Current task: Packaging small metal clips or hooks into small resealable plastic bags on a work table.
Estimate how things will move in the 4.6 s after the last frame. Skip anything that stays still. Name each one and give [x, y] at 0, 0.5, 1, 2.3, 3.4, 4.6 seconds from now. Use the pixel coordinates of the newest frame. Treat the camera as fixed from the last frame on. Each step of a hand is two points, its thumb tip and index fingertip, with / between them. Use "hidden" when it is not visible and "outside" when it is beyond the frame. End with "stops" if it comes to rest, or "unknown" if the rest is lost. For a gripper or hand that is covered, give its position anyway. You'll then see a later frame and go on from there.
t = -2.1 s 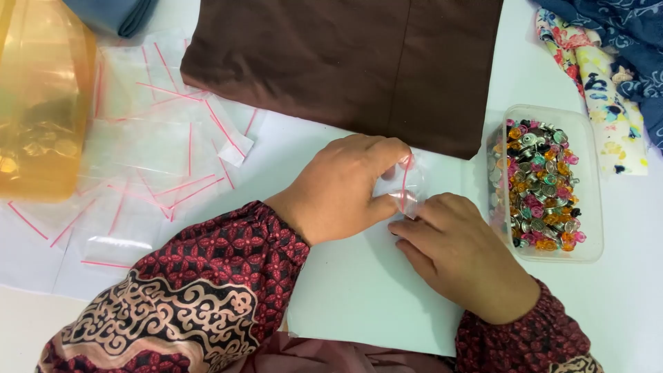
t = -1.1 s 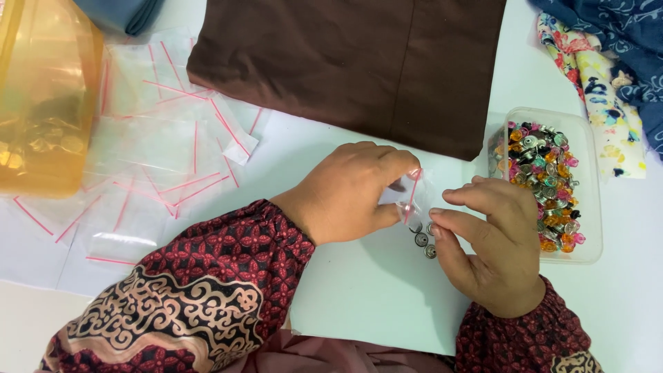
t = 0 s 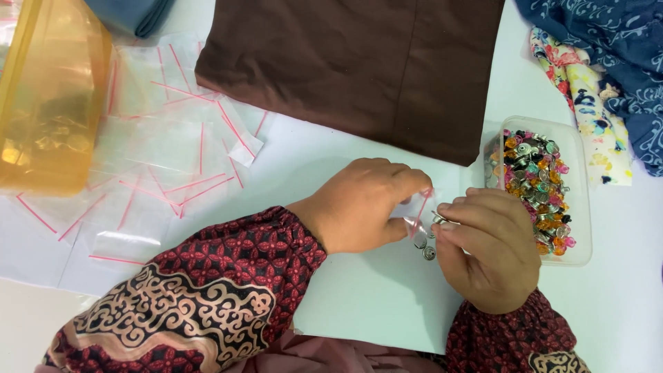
small clear zip bag with red seal: [416, 213] [416, 208] [409, 202] [411, 218] [415, 231] [411, 219]
left hand: [407, 223]/[423, 193] [410, 223]/[425, 192] [399, 213]/[415, 181] [397, 223]/[415, 197] [410, 247]/[422, 220] [395, 226]/[415, 198]
right hand: [441, 222]/[448, 231] [445, 226]/[441, 218] unknown

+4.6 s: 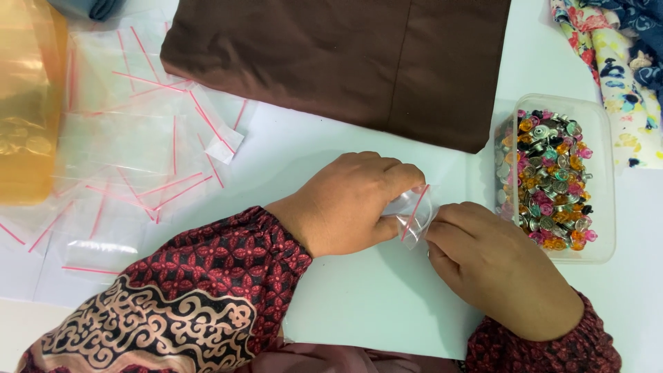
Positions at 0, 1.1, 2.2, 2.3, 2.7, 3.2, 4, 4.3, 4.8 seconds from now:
small clear zip bag with red seal: [412, 213] [412, 223] [410, 234] [410, 234] [411, 233] stops
small round metal button: hidden [428, 233] [418, 240] [417, 239] [416, 240] [441, 219] [427, 226] [420, 231] hidden
left hand: [395, 221]/[417, 191] [400, 230]/[417, 201] [405, 245]/[412, 217] [407, 243]/[413, 217] [405, 239]/[408, 219] [405, 237]/[414, 216] [410, 244]/[416, 215] [413, 245]/[418, 215] [421, 265]/[427, 217]
right hand: [432, 238]/[428, 238] [435, 251]/[429, 246] [429, 256]/[418, 251] [429, 255]/[416, 251] [425, 253]/[412, 249] [445, 234]/[443, 233] [435, 237]/[427, 237] [424, 245]/[422, 243] [439, 249]/[440, 254]

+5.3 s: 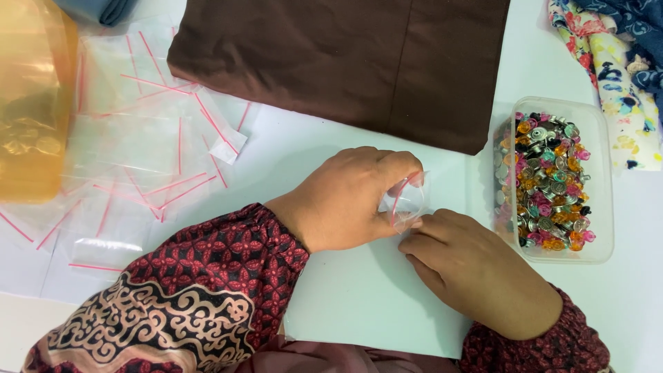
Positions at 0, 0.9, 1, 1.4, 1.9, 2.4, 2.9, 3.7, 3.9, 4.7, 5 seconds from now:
small clear zip bag with red seal: [404, 201] [411, 234] [411, 234] [410, 232] [410, 237] [410, 237] [405, 237] [404, 241] [403, 242] [399, 246] [399, 246]
left hand: [409, 222]/[413, 188] [407, 243]/[418, 218] [407, 244]/[419, 218] [404, 245]/[419, 217] [402, 245]/[414, 220] [404, 243]/[415, 220] [404, 242]/[411, 219] [401, 245]/[403, 225] [401, 247]/[403, 226] [400, 241]/[400, 228] [398, 241]/[399, 227]
right hand: [409, 250]/[409, 256] [428, 243]/[429, 242] [428, 245]/[428, 243] [427, 244]/[424, 243] [420, 259]/[426, 252] [420, 261]/[427, 254] [416, 255]/[423, 244] [414, 253]/[412, 246] [413, 255]/[410, 247] [407, 255]/[407, 247] [403, 256]/[402, 246]

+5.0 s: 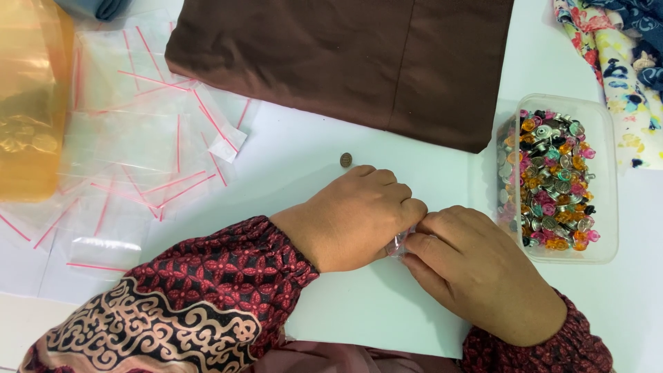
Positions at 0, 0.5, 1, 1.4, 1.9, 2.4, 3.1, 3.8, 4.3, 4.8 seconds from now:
small clear zip bag with red seal: [400, 243] [399, 244] [395, 247] [396, 250] [401, 247] [399, 240] [394, 232] [434, 212] [436, 212] [437, 217]
left hand: [399, 238]/[400, 224] [396, 236]/[401, 224] [393, 230]/[396, 227] [391, 226]/[394, 230] [400, 235]/[397, 229] [400, 234]/[406, 218] [392, 225]/[398, 205] [406, 219]/[425, 200] [408, 224]/[423, 206] [406, 222]/[396, 223]
right hand: [404, 254]/[403, 243] [405, 255]/[402, 243] [403, 261]/[400, 243] [402, 264]/[394, 242] [409, 251]/[416, 250] [408, 252]/[418, 230] [410, 247]/[417, 228] [457, 214]/[461, 219] [463, 212]/[460, 212] [457, 216]/[455, 219]

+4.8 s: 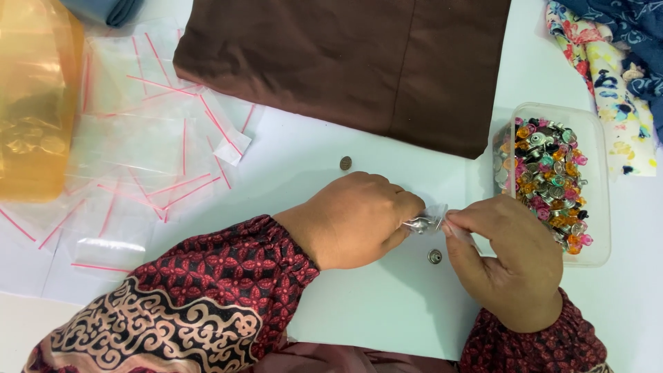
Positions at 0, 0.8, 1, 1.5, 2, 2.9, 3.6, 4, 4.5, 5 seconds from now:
small clear zip bag with red seal: [435, 221] [417, 247] [418, 252] [411, 258] [406, 263] [424, 206] [425, 196] [420, 206] [419, 220] [424, 225]
small round metal button: [435, 256] hidden hidden hidden hidden hidden hidden hidden [433, 235] [438, 240]
left hand: [405, 226]/[395, 227] [407, 241]/[415, 216] [407, 248]/[418, 225] [396, 248]/[406, 230] [404, 246]/[402, 239] [425, 198]/[432, 200] [422, 197]/[430, 196] [416, 203]/[427, 208] [407, 209]/[419, 214] [415, 218]/[424, 215]
right hand: [455, 220]/[452, 223] [424, 253]/[425, 246] [420, 259]/[422, 247] [407, 267]/[413, 257] [405, 271]/[407, 254] [423, 256]/[431, 260] [434, 265]/[429, 264] [433, 258]/[425, 261] [439, 249]/[430, 248] [443, 256]/[441, 256]

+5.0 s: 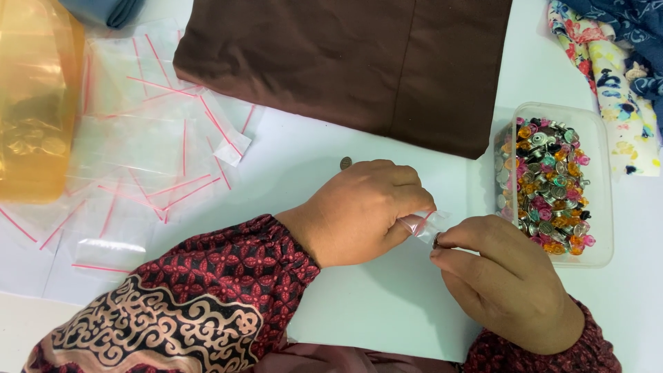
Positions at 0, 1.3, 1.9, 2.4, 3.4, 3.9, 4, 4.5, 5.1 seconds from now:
small clear zip bag with red seal: [425, 226] [420, 241] [412, 249] [405, 251] [403, 256] hidden hidden hidden hidden
small round metal button: [438, 241] [425, 249] hidden hidden hidden hidden hidden hidden hidden
left hand: [416, 219]/[425, 216] [409, 230]/[412, 232] [399, 247]/[402, 239] [401, 237]/[393, 240] [392, 231]/[392, 243] [385, 229]/[389, 244] stops
right hand: [443, 258]/[441, 257] [433, 260]/[425, 262] [420, 261]/[418, 262] [412, 258]/[406, 260] [405, 269]/[400, 265] [403, 275]/[400, 270] [404, 275]/[400, 270] [404, 278]/[401, 272] [405, 268]/[400, 266]

